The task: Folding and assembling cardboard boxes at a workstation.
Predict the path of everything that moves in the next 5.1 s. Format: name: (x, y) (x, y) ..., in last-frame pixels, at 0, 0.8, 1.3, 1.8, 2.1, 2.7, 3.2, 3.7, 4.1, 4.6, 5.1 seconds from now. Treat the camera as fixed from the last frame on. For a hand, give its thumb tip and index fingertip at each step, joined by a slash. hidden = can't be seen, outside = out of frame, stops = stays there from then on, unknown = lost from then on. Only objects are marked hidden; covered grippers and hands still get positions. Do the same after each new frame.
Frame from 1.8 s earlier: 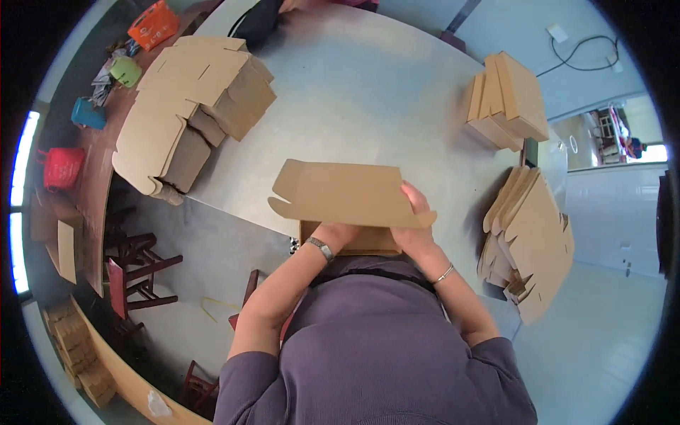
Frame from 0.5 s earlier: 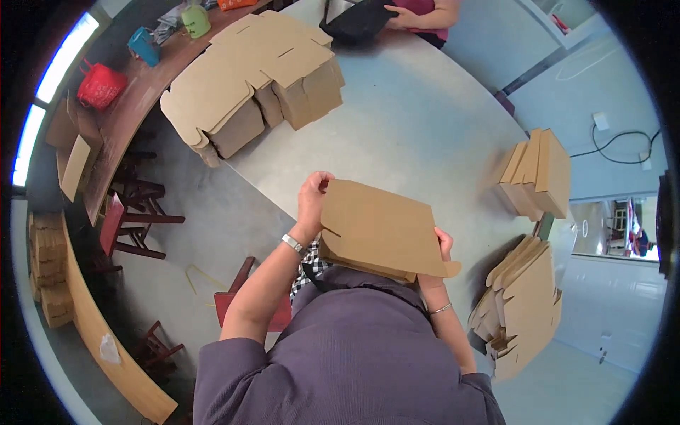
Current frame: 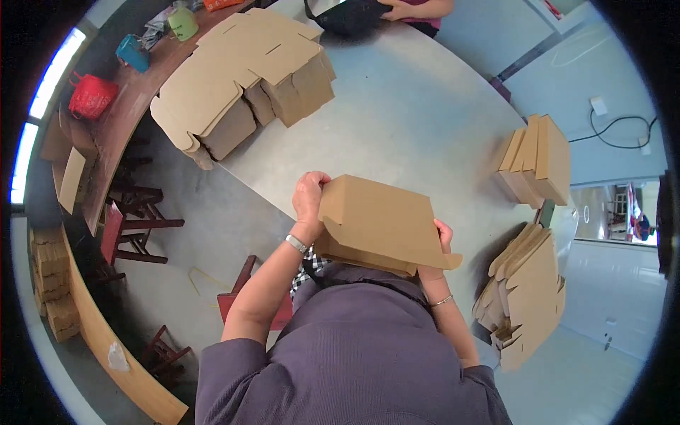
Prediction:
folded brown cardboard box: (380, 225) (375, 232) (379, 241) (384, 248) (383, 248) (385, 243) (383, 243) (391, 218) (392, 221) (394, 211) (405, 222)
left hand: (326, 187)/(326, 185) (334, 192)/(338, 172) (351, 207)/(349, 197) (362, 198)/(352, 202) (363, 197)/(353, 202) (370, 185)/(360, 189) (366, 185)/(358, 189) (377, 163)/(369, 159) (355, 259)/(362, 227) (352, 241)/(363, 223) (355, 198)/(362, 178)
right hand: (418, 232)/(430, 220) (421, 257)/(425, 232) (418, 222)/(426, 205) (454, 203)/(428, 220) (446, 200)/(428, 219) (448, 193)/(428, 207) (423, 228)/(429, 221) (429, 195)/(437, 187) (425, 196)/(434, 189) (417, 259)/(429, 228) (443, 243)/(443, 228)

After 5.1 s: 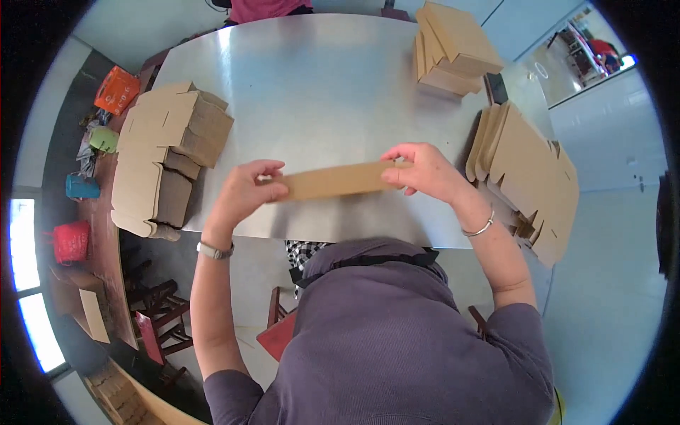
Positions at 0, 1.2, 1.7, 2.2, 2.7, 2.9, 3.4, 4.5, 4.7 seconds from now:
folded brown cardboard box: (338, 181) (312, 225) (308, 243) (308, 216) (315, 229) (315, 233) (322, 239) (316, 238) (311, 237)
left hand: (282, 189)/(281, 168) (312, 172)/(354, 162) (318, 195)/(330, 185) (330, 234)/(311, 183) (333, 247)/(309, 202) (337, 254)/(312, 205) (341, 258)/(323, 206) (331, 261)/(319, 212) (330, 258)/(317, 209)
right hand: (385, 178)/(383, 164) (341, 215)/(350, 213) (341, 253)/(332, 196) (329, 212)/(340, 199) (338, 213)/(339, 203) (338, 220)/(340, 216) (344, 229)/(345, 218) (326, 217)/(325, 207) (314, 214)/(312, 201)

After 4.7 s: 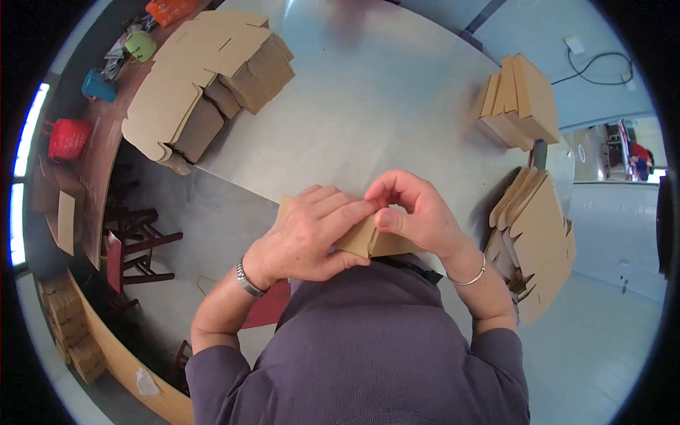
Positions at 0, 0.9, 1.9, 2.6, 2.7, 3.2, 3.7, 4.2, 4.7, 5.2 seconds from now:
folded brown cardboard box: (359, 234) (357, 178) (355, 211) (339, 206) stops
left hand: (367, 259)/(375, 209) (389, 240)/(366, 171) (346, 227)/(359, 177) (336, 195)/(343, 151) (339, 191)/(342, 151) (335, 187)/(334, 154) (331, 191)/(328, 158) (333, 190)/(327, 157) (334, 186)/(332, 154) (335, 182)/(331, 155)
right hand: (377, 215)/(370, 198) (395, 204)/(388, 169) (381, 226)/(373, 185) (369, 174)/(354, 149) (367, 172)/(355, 155) (367, 165)/(359, 157) (363, 166)/(352, 160) (366, 166)/(350, 156) (355, 168)/(350, 159) (356, 167)/(351, 157)

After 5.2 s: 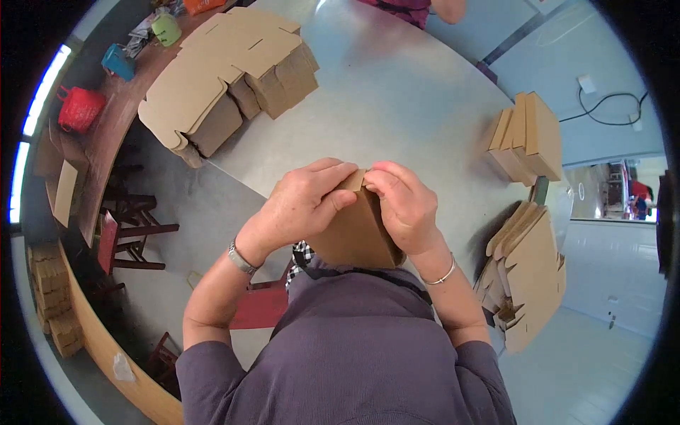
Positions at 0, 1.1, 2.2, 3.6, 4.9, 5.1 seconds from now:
folded brown cardboard box: (355, 223) (336, 219) (336, 197) (381, 229) (476, 153) (556, 132)
left hand: (355, 197)/(353, 170) (336, 183)/(345, 153) (288, 148)/(296, 136) (314, 179)/(332, 164) (324, 189)/(329, 181) (323, 196)/(328, 188)
right hand: (375, 185)/(373, 175) (344, 210)/(357, 166) (415, 195)/(409, 174) (431, 212)/(434, 205) (504, 190)/(511, 177) (556, 166)/(555, 163)

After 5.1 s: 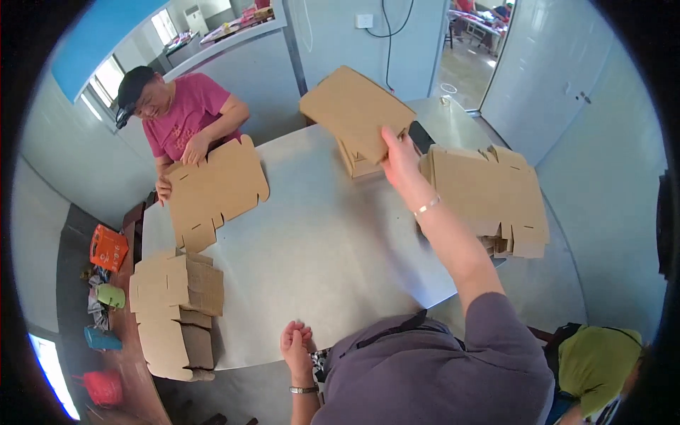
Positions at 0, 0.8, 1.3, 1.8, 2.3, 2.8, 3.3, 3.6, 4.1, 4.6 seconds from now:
flat die-cut cardboard box blank: (489, 198) (486, 197) (486, 194) (498, 180) (494, 195) (524, 155) (538, 110) (404, 157) (312, 275) (294, 281)
left hand: (295, 329)/(294, 321) (290, 331)/(288, 323) (290, 331)/(288, 323) (289, 330)/(286, 322) (289, 329)/(287, 321) (293, 330)/(291, 322) (291, 331)/(290, 323) (285, 322)/(287, 308) (291, 343)/(291, 336) (295, 344)/(294, 341)
right hand: (384, 130)/(387, 124) (484, 239)/(490, 211) (503, 228)/(502, 220) (520, 217)/(518, 208) (508, 220)/(506, 210) (558, 183)/(556, 178) (577, 145)/(572, 140) (478, 157)/(467, 153) (346, 229)/(341, 223) (360, 319)/(342, 310)

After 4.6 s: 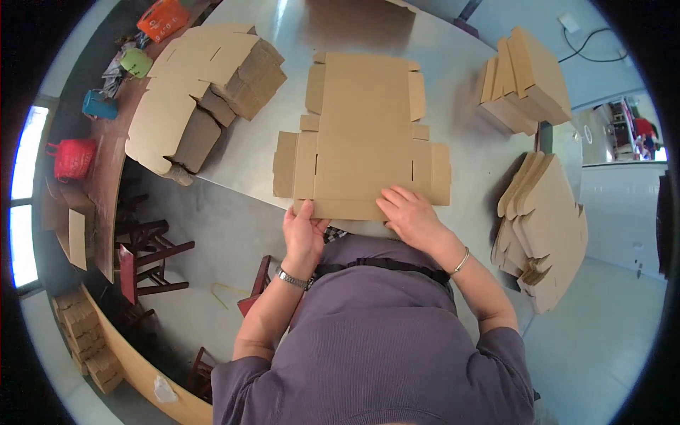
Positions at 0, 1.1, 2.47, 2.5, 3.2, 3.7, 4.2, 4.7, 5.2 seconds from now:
left hand: (306, 200)/(305, 196) (327, 207)/(321, 203) (324, 209)/(320, 202) (324, 209)/(320, 201) (327, 208)/(323, 201) stops
right hand: (389, 225)/(382, 204) (386, 208)/(385, 201) (412, 192)/(447, 165) (413, 192)/(448, 166) (411, 186)/(422, 167) (403, 188)/(411, 167) (414, 177)/(420, 176) (413, 171)/(418, 178) (414, 172)/(419, 172)

